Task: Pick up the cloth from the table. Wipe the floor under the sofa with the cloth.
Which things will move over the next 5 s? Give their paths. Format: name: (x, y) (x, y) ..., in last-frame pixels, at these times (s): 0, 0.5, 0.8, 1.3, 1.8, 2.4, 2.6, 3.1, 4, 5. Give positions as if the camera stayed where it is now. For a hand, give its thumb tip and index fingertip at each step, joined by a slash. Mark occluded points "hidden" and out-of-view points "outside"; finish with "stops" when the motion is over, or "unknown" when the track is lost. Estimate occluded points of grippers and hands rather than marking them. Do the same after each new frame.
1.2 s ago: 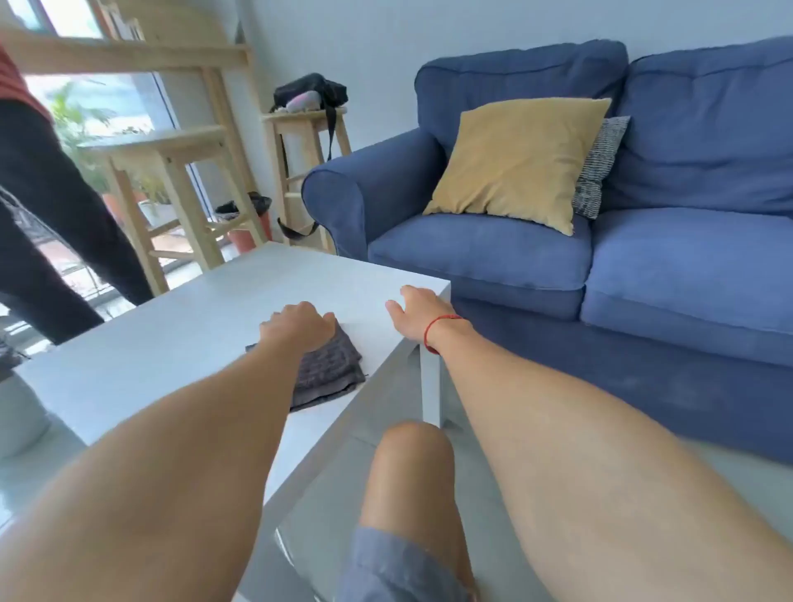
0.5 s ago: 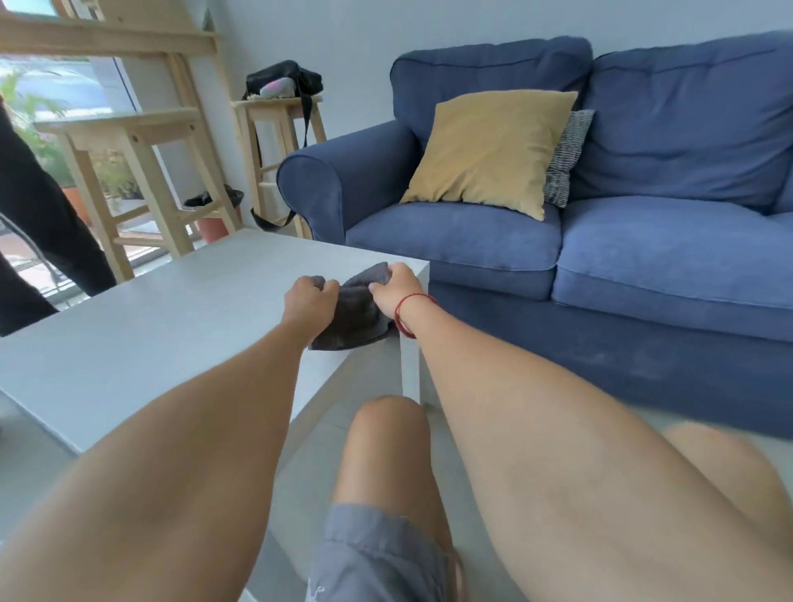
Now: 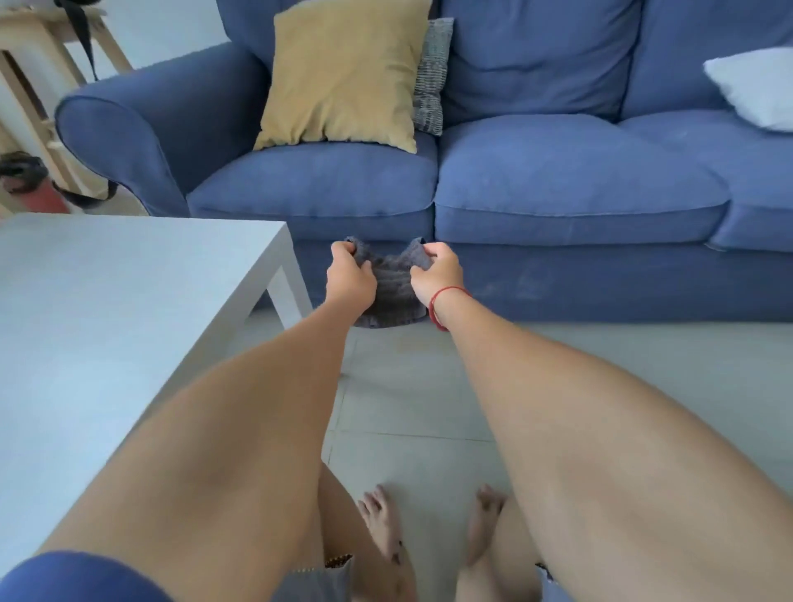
dark gray cloth: (390, 287) (414, 355) (421, 380) (425, 365) (409, 355) (417, 356) (416, 343) (469, 397) (483, 402) (530, 381)
left hand: (364, 260)/(351, 247) (397, 338)/(392, 335) (383, 365)/(366, 359) (374, 366)/(365, 351) (372, 367)/(366, 351) (372, 367)/(366, 351) (373, 368)/(366, 352) (420, 359)/(416, 344) (435, 358)/(430, 342) (444, 361)/(441, 347)
right hand: (418, 268)/(417, 254) (437, 345)/(436, 333) (418, 375)/(433, 355) (407, 359)/(411, 347) (392, 360)/(391, 347) (399, 354)/(399, 343) (398, 339)/(400, 329) (455, 395)/(455, 387) (471, 394)/(474, 391) (511, 377)/(518, 373)

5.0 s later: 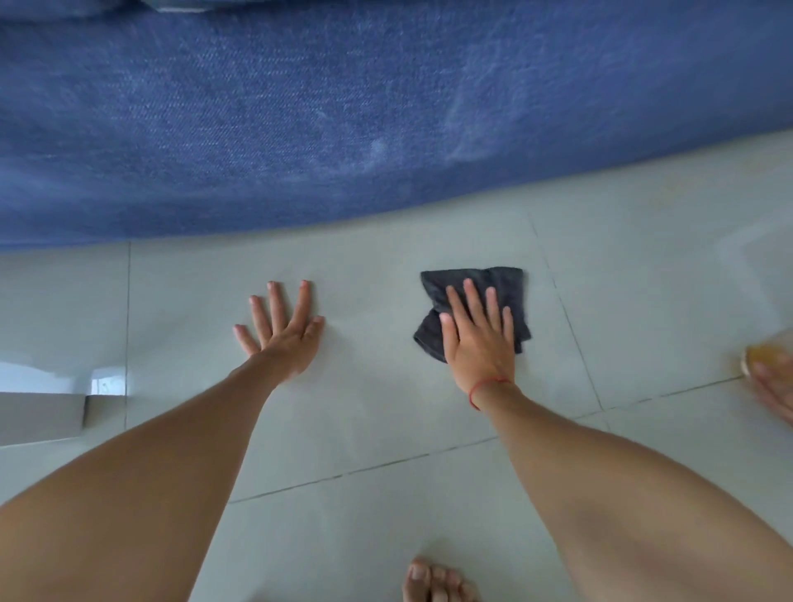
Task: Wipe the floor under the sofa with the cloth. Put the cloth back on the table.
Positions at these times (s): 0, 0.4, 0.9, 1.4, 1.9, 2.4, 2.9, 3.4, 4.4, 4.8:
dark gray cloth: (473, 313) (479, 269) (397, 316) (502, 268) (273, 336) (393, 297) (281, 358) (379, 281) (311, 380) (293, 448)
left hand: (318, 315)/(307, 282) (317, 315)/(308, 282) (312, 315)/(305, 281) (257, 323)/(250, 288) (143, 347)/(129, 316) (163, 372)/(143, 339) (159, 371)/(141, 338) (187, 363)/(173, 327) (297, 372)/(265, 367) (247, 426)/(254, 418)
right hand: (443, 319)/(451, 298) (450, 252)/(475, 230) (368, 319)/(376, 297) (472, 243)/(492, 230) (227, 350)/(237, 328) (353, 279)/(375, 256) (254, 372)/(258, 345) (341, 265)/(360, 242) (319, 364)/(347, 355) (305, 415)/(337, 391)

